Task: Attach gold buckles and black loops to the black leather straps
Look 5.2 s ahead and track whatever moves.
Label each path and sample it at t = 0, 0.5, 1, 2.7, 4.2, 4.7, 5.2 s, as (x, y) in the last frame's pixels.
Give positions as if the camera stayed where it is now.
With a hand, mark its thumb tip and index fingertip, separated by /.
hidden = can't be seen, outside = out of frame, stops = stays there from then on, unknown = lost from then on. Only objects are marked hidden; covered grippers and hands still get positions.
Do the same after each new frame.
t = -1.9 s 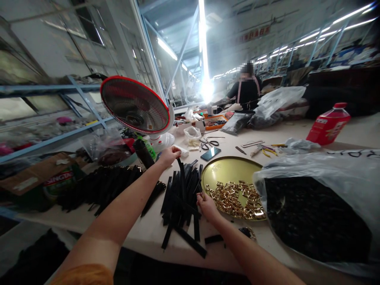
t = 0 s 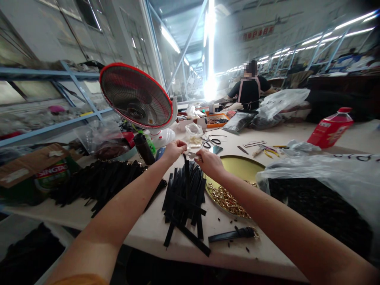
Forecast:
metal thread snips: (194, 156) (195, 153) (218, 204) (235, 202) (216, 238) (242, 218) (246, 176)
black strap with gold buckle: (233, 234) (233, 234) (233, 234) (232, 205) (215, 237) (152, 193) hidden
left hand: (187, 147)/(186, 147) (182, 148)/(180, 148) (131, 226)/(136, 219) (218, 224)/(222, 220) (213, 221)/(223, 237) (154, 186)/(152, 182) (176, 208)/(174, 197)
right hand: (196, 159)/(197, 155) (197, 155)/(198, 154) (215, 207)/(214, 211) (231, 205)/(238, 211) (219, 240)/(215, 235) (237, 202)/(230, 207) unknown

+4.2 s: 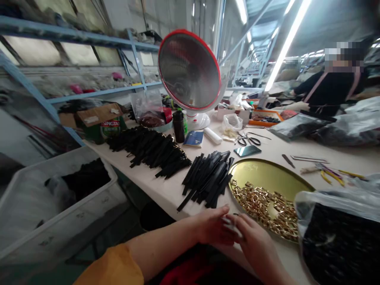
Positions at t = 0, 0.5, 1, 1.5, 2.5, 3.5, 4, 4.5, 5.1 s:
bundle of black leather straps: (208, 177) (208, 177) (209, 173) (211, 175) (214, 174) (219, 156) (222, 152) (219, 156) (210, 174)
metal thread snips: (232, 224) (260, 223) (288, 192) (310, 167) stops
black strap with gold buckle: (229, 223) (178, 165) hidden hidden hidden hidden hidden hidden hidden
left hand: (232, 210)/(237, 227) (182, 160)/(180, 156) (195, 185)/(195, 176) (198, 178)/(192, 170) (218, 165)/(218, 168) (219, 171)/(212, 147) (223, 164)/(215, 140) (223, 165)/(221, 147) (200, 182)/(199, 175)
right hand: (233, 228)/(229, 222) (264, 205)/(252, 207) unknown

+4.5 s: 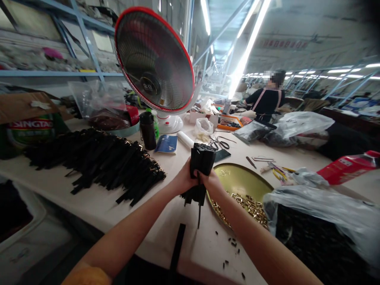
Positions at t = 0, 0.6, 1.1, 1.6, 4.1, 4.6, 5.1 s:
bundle of black leather straps: (199, 170) (190, 192) stops
black leather strap: (178, 249) (178, 249) (171, 252) (174, 199) hidden hidden hidden
black leather strap: hidden (215, 258) (226, 258) (212, 197) hidden hidden hidden
left hand: (205, 182)/(201, 159) (179, 205)/(177, 194) (172, 236)/(174, 237) (185, 181)/(184, 177) (204, 166)/(199, 168) (227, 197)/(222, 197) unknown
right hand: (195, 172)/(196, 167) (209, 225)/(211, 214) (228, 249)/(217, 243) (209, 200)/(210, 196) (211, 239)/(209, 218) (260, 199)/(255, 191) (249, 209)/(244, 207)

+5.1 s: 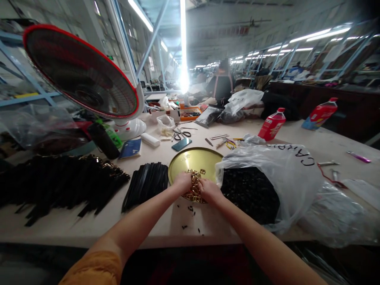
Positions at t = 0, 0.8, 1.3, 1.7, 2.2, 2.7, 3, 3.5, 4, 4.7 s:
black leather strap: (172, 182) (179, 185) (198, 219) (191, 239) (189, 239) (194, 224) (191, 230) (195, 235) (195, 237) (186, 222)
small black loop: hidden hidden hidden hidden hidden (207, 213) (202, 220) (201, 230) (196, 234) hidden
right hand: (200, 181)/(199, 181) (204, 190)/(201, 187) (218, 199)/(219, 205) (245, 177)/(243, 176) (249, 176)/(249, 177) (208, 210)/(212, 212) (203, 217)/(204, 219) (202, 228)/(204, 226) (199, 232)/(202, 230) (208, 197)/(210, 196)

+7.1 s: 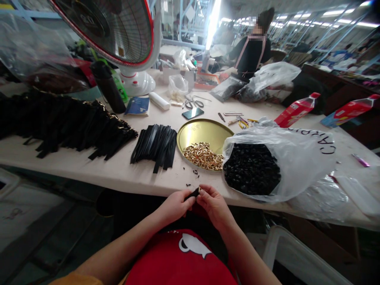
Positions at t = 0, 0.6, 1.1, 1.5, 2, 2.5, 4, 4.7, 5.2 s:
black leather strap: (192, 195) (193, 195) (195, 191) (198, 192) (197, 194) (198, 193) (200, 183) (200, 179) (199, 183)
gold buckle: (199, 190) (202, 188) (195, 189) (195, 193) (195, 197) (195, 197) (196, 183) stops
small black loop: hidden hidden hidden hidden hidden hidden (224, 166) (207, 177) (202, 182)
left hand: (197, 198)/(196, 203) (193, 197)/(197, 200) (194, 195)/(198, 195) (197, 197)/(197, 200) (197, 198)/(193, 200) (198, 197)/(194, 200) (203, 186)/(201, 190) (201, 181)/(202, 183) (200, 185)/(202, 187)
right hand: (202, 191)/(203, 186) (204, 187)/(205, 184) (198, 189)/(198, 187) (198, 193)/(198, 192) (200, 189)/(201, 199) (199, 192)/(199, 196) (224, 167)/(225, 168) (210, 177)/(207, 178) (206, 182)/(204, 185)

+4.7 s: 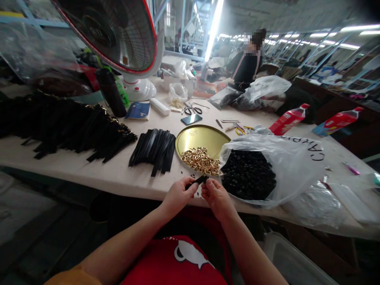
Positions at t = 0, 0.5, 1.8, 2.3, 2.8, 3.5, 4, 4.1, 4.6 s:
black leather strap: (197, 182) (196, 186) (190, 204) (191, 204) (190, 209) (194, 214) (193, 216) stops
gold buckle: (193, 184) (193, 187) (197, 200) (200, 197) (202, 203) (207, 214) (206, 215) (206, 216) (206, 220)
left hand: (199, 184)/(199, 187) (198, 188)/(199, 191) (193, 209)/(190, 208) (191, 210)/(189, 212) (189, 212)/(188, 212) (195, 218)/(195, 218) (194, 221)/(194, 220) stops
right hand: (207, 180)/(205, 181) (203, 185)/(201, 189) (198, 199)/(201, 205) (197, 198)/(204, 202) (193, 204)/(196, 203) (199, 213)/(199, 212) (196, 214)/(199, 214) (196, 217)/(198, 216) (198, 218)/(197, 219)

